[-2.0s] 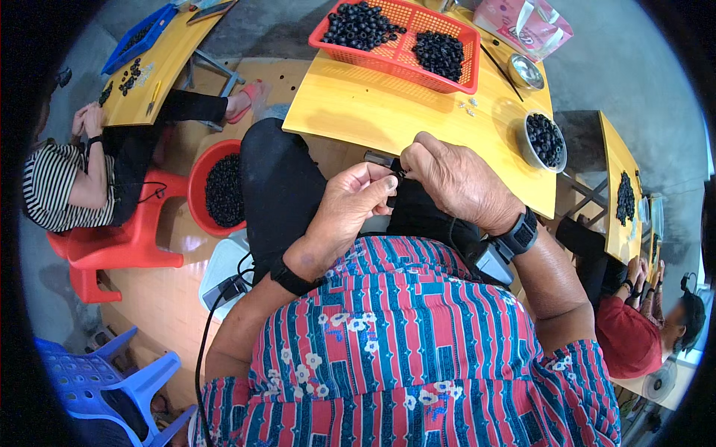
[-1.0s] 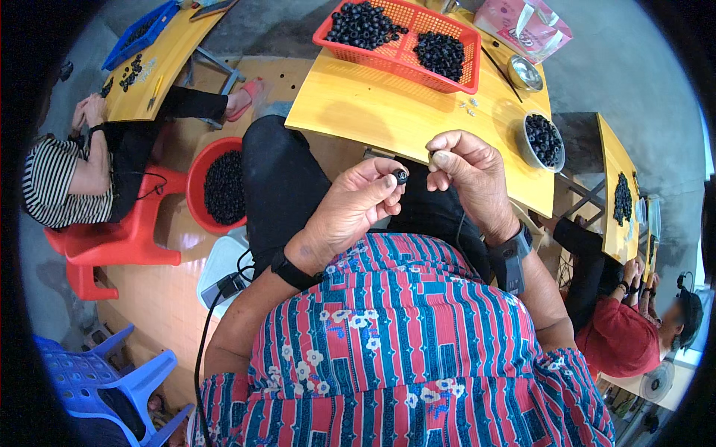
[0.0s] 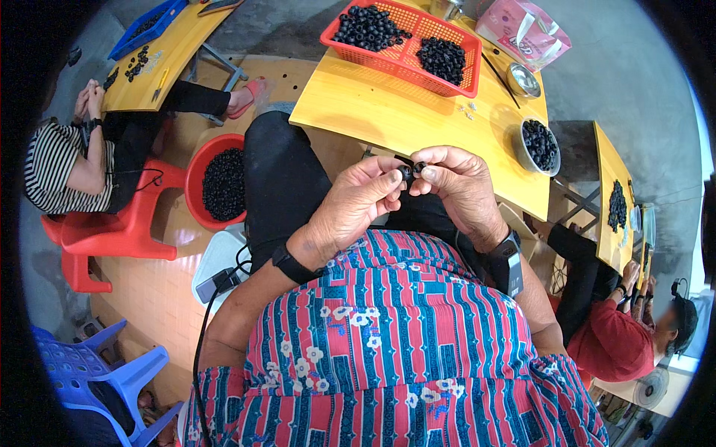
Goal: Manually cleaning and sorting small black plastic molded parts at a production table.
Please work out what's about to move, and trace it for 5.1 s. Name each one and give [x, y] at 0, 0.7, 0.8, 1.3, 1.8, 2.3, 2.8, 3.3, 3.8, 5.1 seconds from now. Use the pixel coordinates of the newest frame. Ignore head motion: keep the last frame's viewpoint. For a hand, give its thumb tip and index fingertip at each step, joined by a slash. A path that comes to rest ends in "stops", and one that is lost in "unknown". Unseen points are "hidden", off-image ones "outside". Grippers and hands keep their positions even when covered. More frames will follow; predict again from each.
small black plastic insert: [418, 168] [413, 167] [413, 166] [409, 164] [405, 166] [403, 167] [403, 168] [400, 168] hidden hidden
right hand: [425, 170]/[417, 156] [420, 169]/[411, 155] [419, 170]/[410, 156] [414, 167]/[406, 155] [411, 169]/[403, 159] [410, 169]/[400, 159] [411, 168]/[400, 158] [408, 168]/[400, 161] [406, 171]/[402, 163] [417, 170]/[402, 164]

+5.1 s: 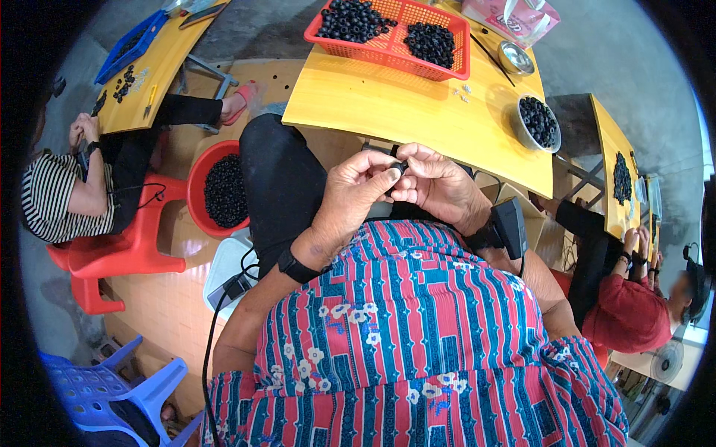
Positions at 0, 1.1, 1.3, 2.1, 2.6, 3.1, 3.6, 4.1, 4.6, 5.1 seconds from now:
left hand: [396, 170]/[399, 165] [395, 177]/[391, 172] [394, 175]/[390, 170] [389, 180]/[387, 173] [393, 179]/[390, 173] [387, 179]/[386, 169] [400, 177]/[399, 168] [396, 172]/[398, 169] [385, 164]/[401, 161] [396, 175]/[399, 173]
right hand: [416, 158]/[400, 153] [399, 156]/[394, 159] [398, 156]/[393, 160] [403, 158]/[394, 161] [402, 158]/[391, 178] [400, 162]/[395, 183] [401, 172]/[382, 182] [399, 173]/[383, 183] [412, 162]/[387, 169] [398, 174]/[381, 184]

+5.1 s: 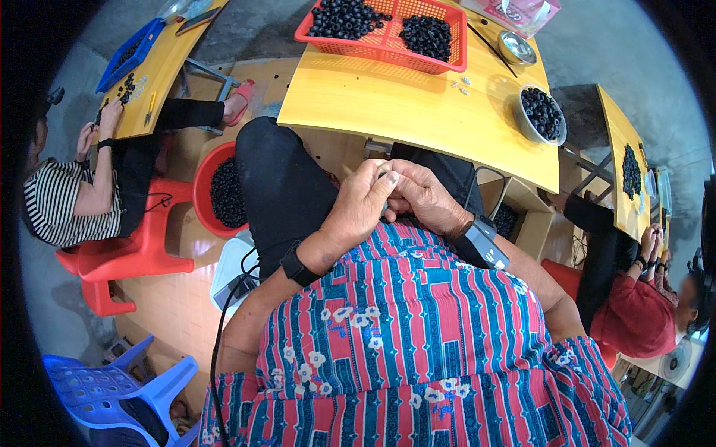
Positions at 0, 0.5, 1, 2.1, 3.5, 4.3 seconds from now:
left hand: [392, 174]/[395, 171] [386, 170]/[393, 159] [384, 176]/[387, 163] [385, 180]/[389, 185] [384, 185]/[389, 181] [385, 178]/[389, 170]
right hand: [392, 172]/[376, 183] [403, 153]/[387, 170] [403, 154]/[392, 175] [397, 179]/[386, 175] [396, 181]/[387, 175] [400, 168]/[387, 166]

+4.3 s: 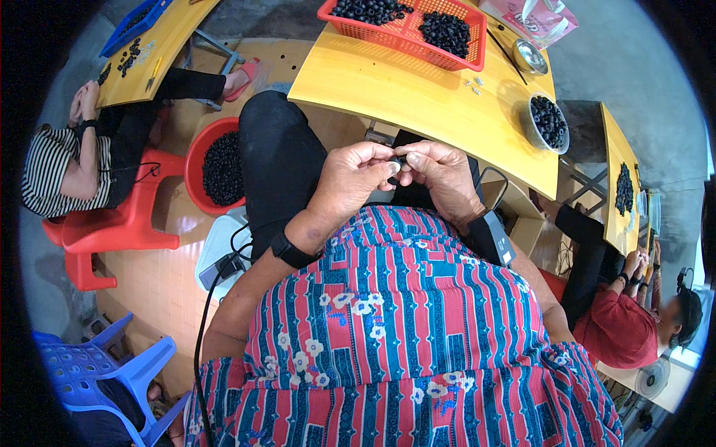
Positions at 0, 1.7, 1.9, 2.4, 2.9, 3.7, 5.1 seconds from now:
right hand: [411, 157]/[398, 153] [407, 152]/[397, 148] [408, 148]/[396, 150] [412, 148]/[394, 166] [409, 151]/[397, 167] [400, 166]/[391, 164] [415, 144]/[394, 163]

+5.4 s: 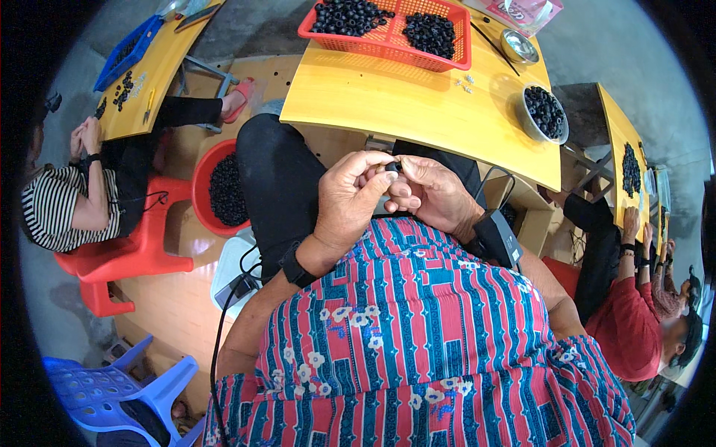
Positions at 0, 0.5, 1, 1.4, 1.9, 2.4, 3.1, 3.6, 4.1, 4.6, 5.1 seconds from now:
left hand: [386, 176]/[389, 161] [396, 177]/[398, 158] [397, 183]/[401, 172] [393, 180]/[396, 166] [391, 174]/[392, 176] [390, 181]/[390, 177] [391, 185]/[391, 175] [392, 185]/[390, 174] [390, 181]/[389, 175] [392, 184]/[392, 177] [393, 189]/[392, 177]
right hand: [409, 154]/[391, 176] [401, 169]/[386, 179] [395, 181]/[383, 187] [404, 161]/[392, 180] [404, 167]/[388, 164] [407, 173]/[392, 168] unknown

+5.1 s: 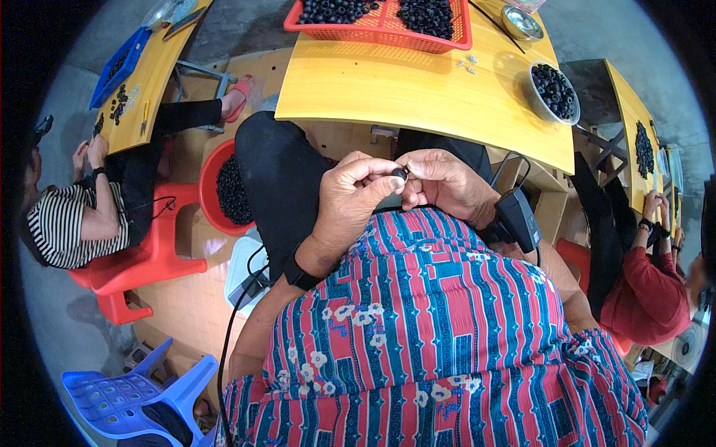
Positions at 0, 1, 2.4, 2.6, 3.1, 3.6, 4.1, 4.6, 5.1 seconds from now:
left hand: [396, 182]/[395, 169] [404, 177]/[403, 157] [396, 179]/[398, 157] [396, 181]/[396, 164] [392, 175]/[392, 158] [403, 175]/[403, 151] [404, 177]/[407, 155] [392, 179]/[393, 164] [391, 177]/[393, 167]
right hand: [413, 163]/[397, 178] [403, 171]/[393, 183] [413, 161]/[393, 171] [414, 159]/[395, 174] [411, 156]/[396, 175] [401, 176]/[391, 176] [400, 178]/[392, 177] [415, 155]/[405, 179] [409, 161]/[401, 174]

